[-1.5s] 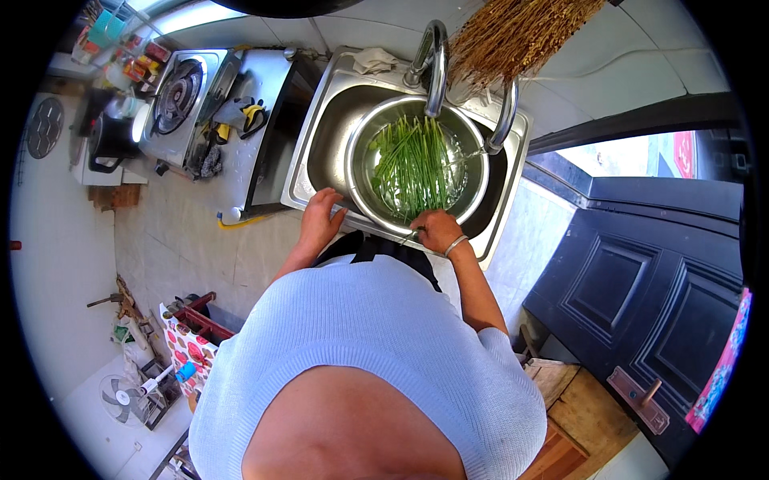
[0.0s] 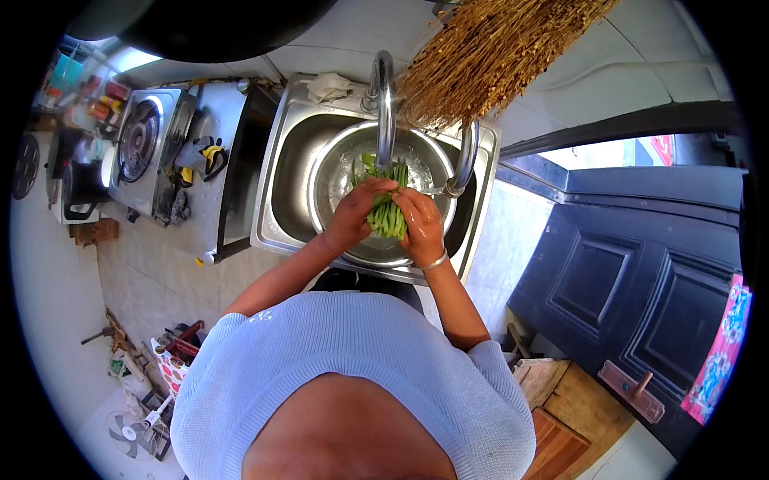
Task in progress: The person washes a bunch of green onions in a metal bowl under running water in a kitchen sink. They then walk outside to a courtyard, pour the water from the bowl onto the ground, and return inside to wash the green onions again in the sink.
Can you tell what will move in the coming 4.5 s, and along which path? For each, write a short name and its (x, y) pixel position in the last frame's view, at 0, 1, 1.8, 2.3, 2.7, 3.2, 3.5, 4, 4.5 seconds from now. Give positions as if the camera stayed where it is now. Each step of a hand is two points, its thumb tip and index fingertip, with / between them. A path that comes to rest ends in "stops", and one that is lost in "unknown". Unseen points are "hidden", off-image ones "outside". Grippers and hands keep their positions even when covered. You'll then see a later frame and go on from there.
thin green onion scrap: hidden hidden hidden (393, 179) (393, 172) (393, 169) (401, 165) (402, 218) (465, 209)
left hand: (381, 213)/(391, 189) (377, 214)/(382, 186) (361, 226)/(360, 210) (359, 228)/(359, 212) (365, 232)/(365, 218) (369, 240)/(367, 225) (368, 256)/(363, 240) (379, 289)/(370, 278) (397, 273)/(388, 263)
right hand: (402, 217)/(397, 195) (389, 224)/(393, 199) (392, 166)/(397, 166) (392, 173)/(393, 174) (390, 168)/(391, 165) (389, 165)/(395, 167) (397, 171)/(402, 163) (411, 214)/(410, 210) (468, 216)/(466, 210)

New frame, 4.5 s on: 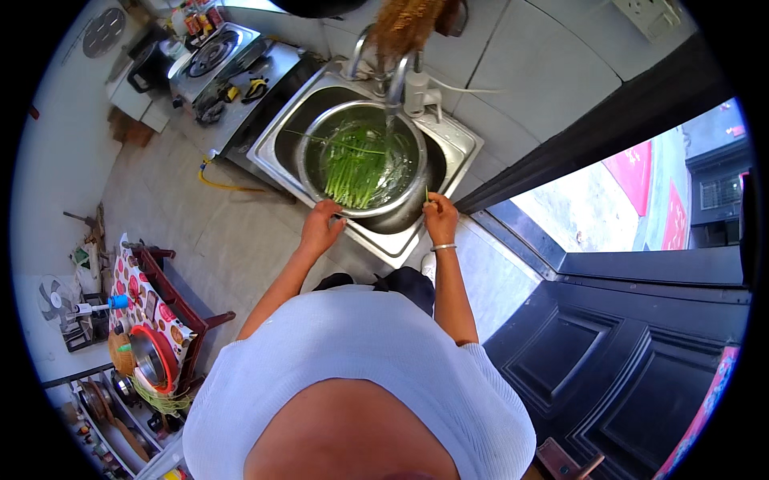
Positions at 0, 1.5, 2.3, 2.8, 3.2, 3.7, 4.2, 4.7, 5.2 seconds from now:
bunch of green onions: (353, 167) (352, 164) (357, 166) (357, 166) (357, 166) (357, 166) (360, 169) (364, 167) (369, 179)
left hand: (343, 222)/(340, 210) (351, 209)/(347, 198) (344, 193)/(342, 183) (341, 191)/(337, 181) (335, 190)/(329, 180) (333, 192)/(329, 184) (351, 186)/(358, 160) (356, 178)/(373, 164) (367, 158)/(365, 151)
right hand: (429, 203)/(429, 199) (378, 145)/(377, 146) (387, 153)/(385, 155) (435, 168)/(445, 175) (432, 122)/(444, 115) (447, 116)/(454, 110) (373, 185)/(389, 171) (361, 180)/(376, 174) (374, 255)/(377, 257)

